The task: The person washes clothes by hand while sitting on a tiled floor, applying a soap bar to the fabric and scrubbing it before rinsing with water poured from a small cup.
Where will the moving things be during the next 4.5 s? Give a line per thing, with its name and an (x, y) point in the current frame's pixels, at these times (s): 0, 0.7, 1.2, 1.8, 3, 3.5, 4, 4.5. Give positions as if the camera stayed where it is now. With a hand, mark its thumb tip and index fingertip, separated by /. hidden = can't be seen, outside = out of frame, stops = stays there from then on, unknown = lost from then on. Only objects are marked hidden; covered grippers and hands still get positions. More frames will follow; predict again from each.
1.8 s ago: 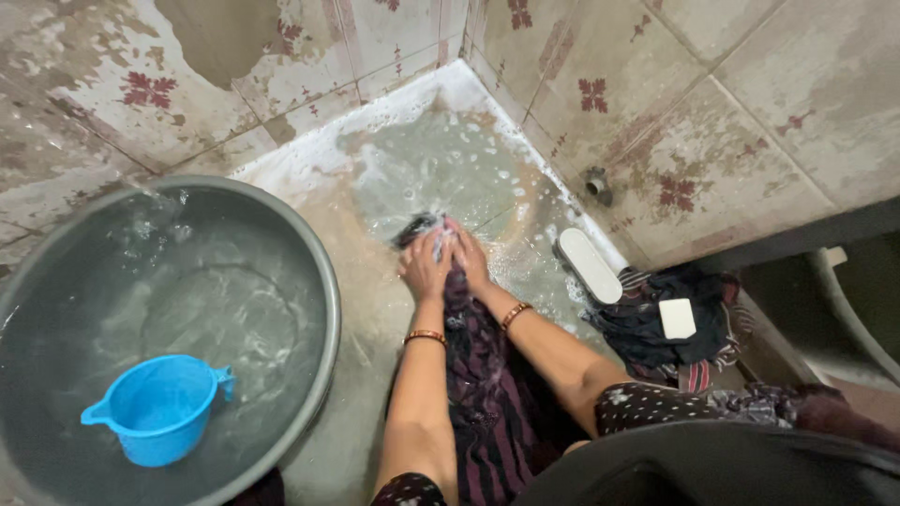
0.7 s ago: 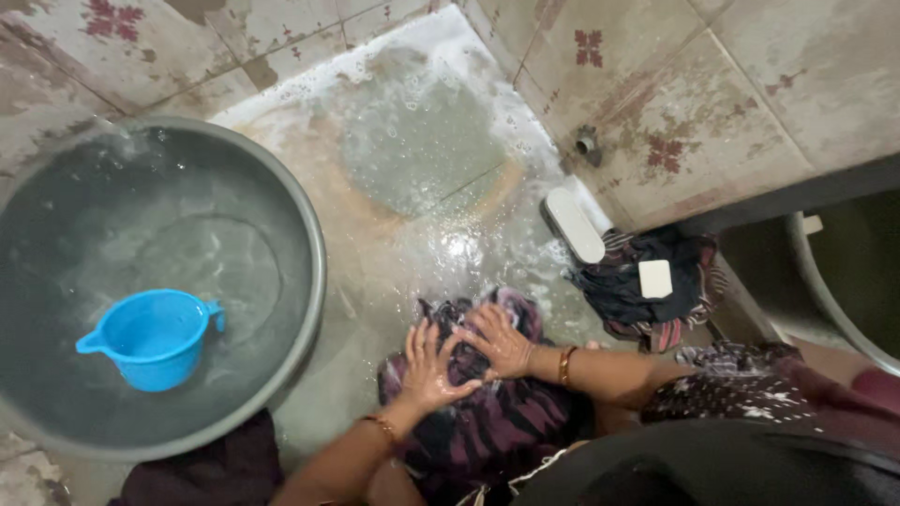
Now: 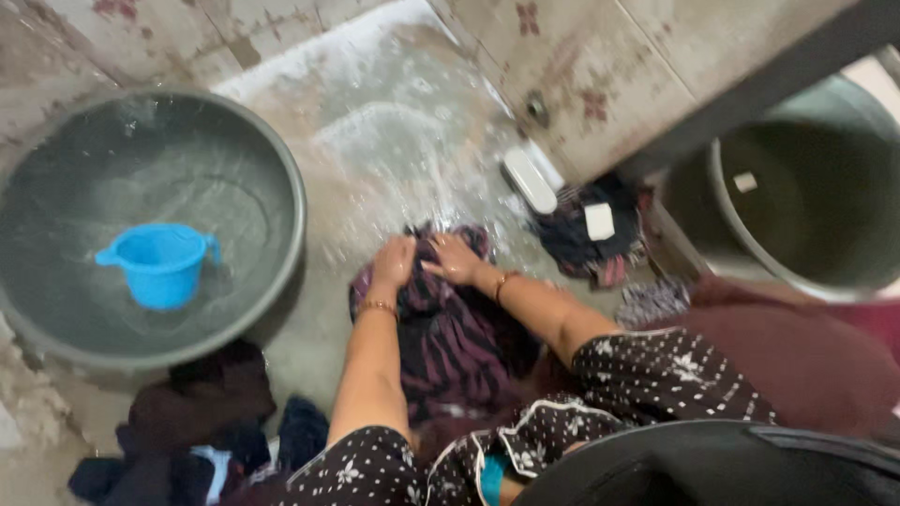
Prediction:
purple and black striped garment: (443, 323) (452, 321) (536, 256) (557, 250) (600, 264) (618, 273) (591, 260) (592, 241)
brown and white pinstriped garment: (605, 267) (605, 267) (605, 267) (665, 230) (551, 115) (417, 235) (413, 228) (408, 230)
dark navy cloth: (586, 232) (586, 232) (586, 232) (622, 204) (574, 159) (440, 250) (440, 242) (433, 239)
white soap bar: (599, 222) (599, 222) (599, 222) (616, 220) (644, 153) (452, 236) stops
left hand: (413, 240)/(410, 243) (450, 318)/(432, 280) (529, 284)/(507, 250) (524, 284)/(520, 249) (596, 314)/(608, 264) (483, 300)/(489, 286) (493, 284)/(494, 264) (490, 286)/(489, 263)
right hand: (421, 269)/(426, 241) (466, 379)/(452, 346) (578, 269)/(583, 244) (610, 235)/(678, 216) (646, 177)/(683, 115) (513, 251)/(520, 227) (614, 256)/(661, 239) (578, 255)/(600, 207)

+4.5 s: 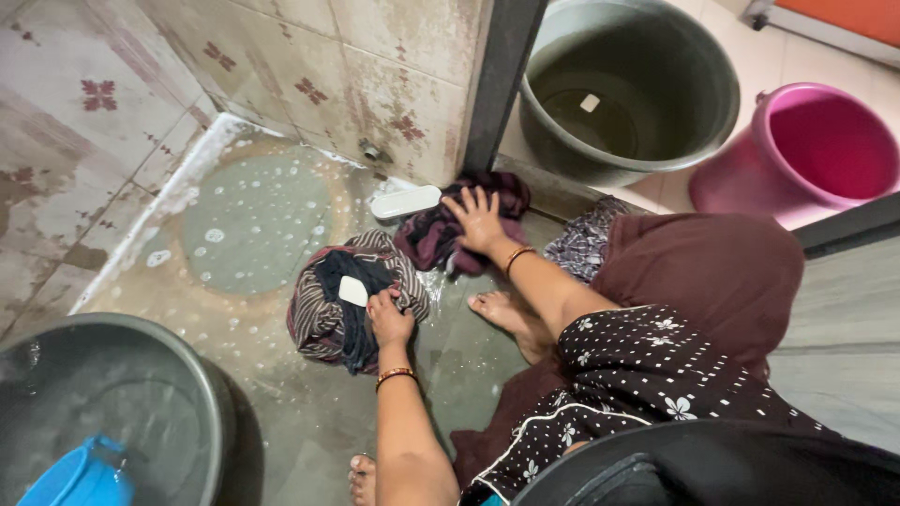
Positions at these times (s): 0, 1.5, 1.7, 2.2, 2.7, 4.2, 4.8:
purple and black striped garment: (457, 225) (490, 221) (480, 219) (520, 236) stops
brown and white pinstriped garment: (323, 309) (317, 321) (314, 329) (360, 299) (386, 332) outside (363, 422)
dark navy cloth: (352, 302) (353, 305) (355, 311) (365, 342) (405, 350) (495, 198) (495, 198)
white soap bar: (353, 291) (353, 291) (353, 291) (372, 311) hidden hidden (414, 194)
left hand: (407, 311)/(393, 294) (396, 314)/(395, 293) (395, 316)/(394, 296) (414, 352)/(421, 341) (371, 368)/(356, 359) (310, 340)/(286, 329) (90, 388)/(106, 346)
right hand: (459, 241)/(445, 197) (453, 268)/(454, 261) (460, 261)/(457, 259) (381, 331)/(361, 299) (430, 336)/(405, 329) (433, 233)/(423, 220) (401, 172)/(398, 175)

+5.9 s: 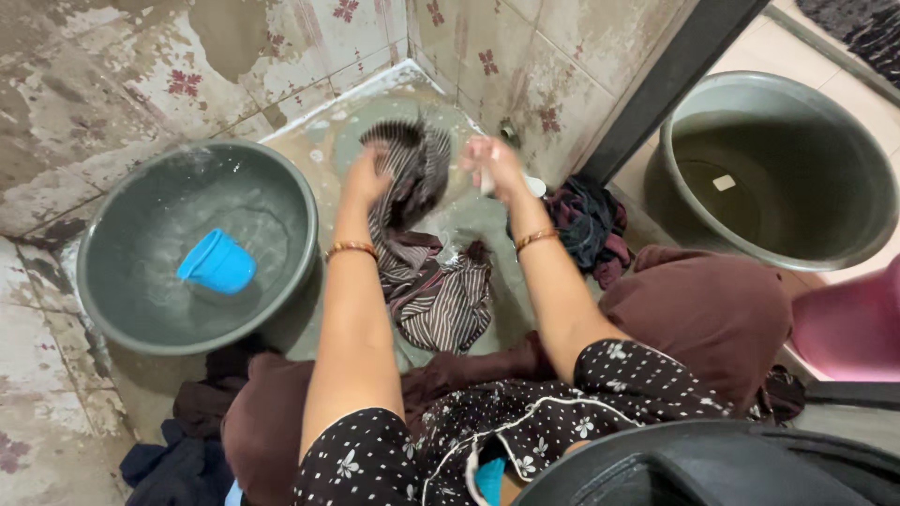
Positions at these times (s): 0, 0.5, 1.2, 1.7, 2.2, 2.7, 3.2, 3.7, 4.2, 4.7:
brown and white pinstriped garment: (425, 246) (412, 245) (410, 243) (406, 242) (407, 241) (366, 175) (383, 182) (384, 170) stops
white soap bar: (485, 179) hidden hidden hidden hidden (407, 36) (432, 63) (456, 90) hidden hidden
left hand: (389, 171)/(384, 146) (416, 270)/(395, 256) (373, 214)/(361, 206) (382, 249)/(370, 242) (382, 260)/(365, 249) (280, 122)/(265, 97) (346, 230)/(331, 219) (297, 130)/(264, 118) (369, 263)/(350, 257) (381, 230)/(379, 242)
right hand: (474, 147)/(471, 137) (474, 301)/(471, 299) (472, 304)/(472, 303) (384, 370)/(370, 367) (401, 190)/(411, 152) (393, 29)/(397, 9) (432, 178)/(442, 153) (452, 53)/(456, 53) (459, 239)/(471, 224) (463, 257)/(464, 253)

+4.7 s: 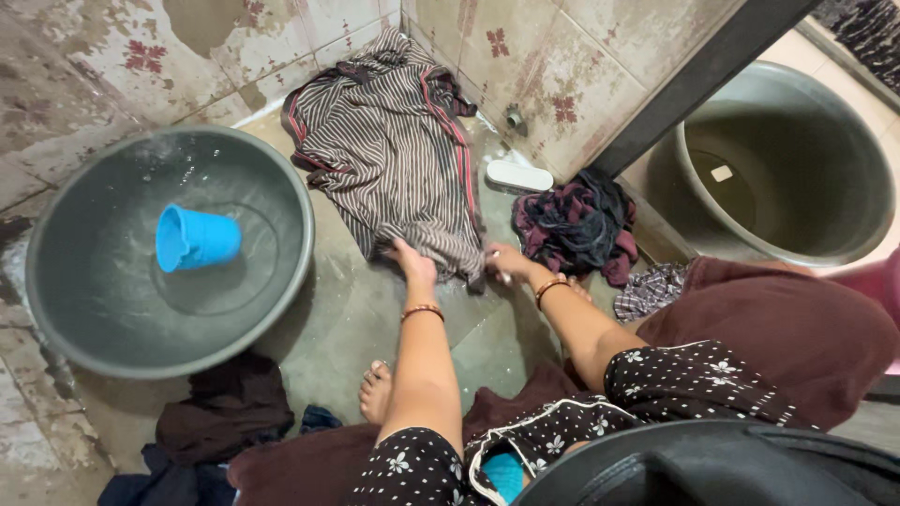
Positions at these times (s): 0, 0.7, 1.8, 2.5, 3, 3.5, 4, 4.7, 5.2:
brown and white pinstriped garment: (394, 162) (388, 134) (398, 159) (407, 182) (407, 169) (395, 165) (392, 161) stops
white soap bar: hidden hidden (515, 214) hidden hidden hidden hidden hidden (403, 234)
blue plastic mug: (197, 239) (197, 239) (197, 239) (197, 239) (194, 232) (198, 231) (215, 141) (239, 197) (214, 168)
left hand: (389, 231)/(383, 242) (320, 165)/(293, 148) (414, 328)/(409, 329) (436, 315)/(433, 309) (188, 244)/(173, 217) (216, 255)/(232, 226) (257, 156)/(267, 134) (221, 205)/(219, 176) (348, 230)/(351, 209)
right hand: (475, 259)/(475, 255) (530, 50)/(530, 14) (487, 220)/(487, 218) (495, 267)/(494, 263) (438, 297)/(419, 290) (403, 271)/(396, 271) (376, 237)/(373, 235) (372, 252)/(364, 239) (408, 241)/(404, 232)

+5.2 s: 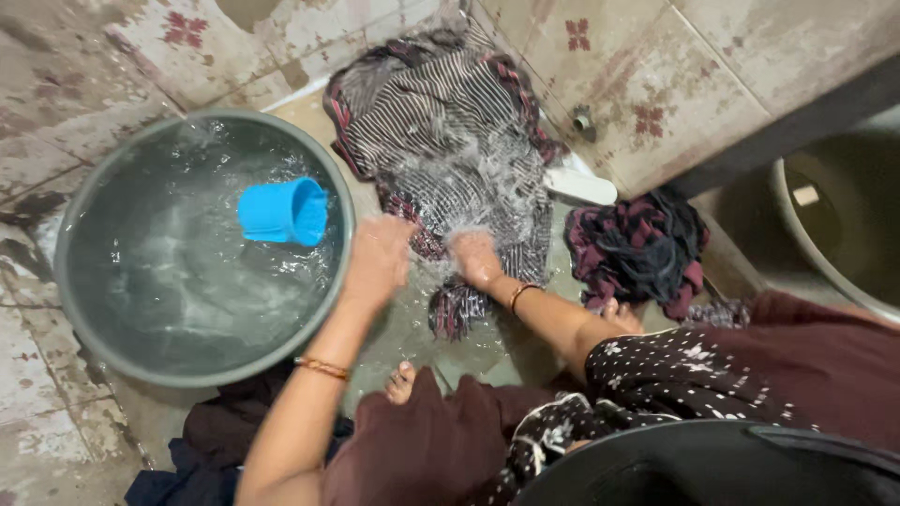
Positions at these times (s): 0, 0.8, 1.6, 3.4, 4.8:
brown and white pinstriped garment: (450, 162) (447, 154) (452, 161) (436, 151) (438, 143)
white soap bar: (453, 246) (494, 237) hidden (481, 210) (411, 260)
left hand: (402, 252)/(407, 228) (434, 309)/(429, 278) (410, 340)/(391, 296) (403, 314)/(389, 277) (425, 351)/(425, 324)
right hand: (458, 255)/(454, 244) (493, 242)/(496, 244) (422, 335)/(419, 325) (471, 220)/(471, 205) (422, 258)/(403, 244)

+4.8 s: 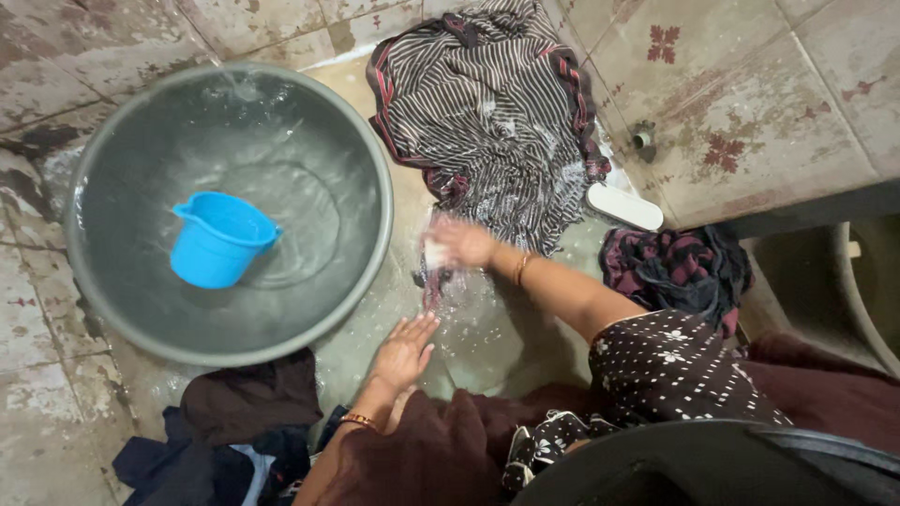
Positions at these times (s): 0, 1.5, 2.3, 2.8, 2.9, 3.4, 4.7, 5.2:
brown and white pinstriped garment: (489, 134) (488, 147) (492, 153) (489, 153) (488, 156) (487, 157) (480, 155) (488, 154)
white soap bar: (433, 252) (461, 158) (460, 286) (497, 299) (556, 237) (521, 235) (409, 292) hidden
left hand: (430, 349)/(435, 320) (433, 377)/(436, 377) (429, 383)/(433, 381) (452, 352)/(466, 335) (443, 345)/(461, 332) (413, 354)/(417, 349) (425, 381)/(428, 373) (430, 383)/(436, 376)
right hand: (445, 252)/(428, 233) (445, 184)/(441, 170) (472, 297)/(462, 283) (503, 310)/(494, 297) (545, 247)/(547, 232) (513, 250)/(515, 234) (432, 295)/(424, 288) (425, 286)/(403, 285)

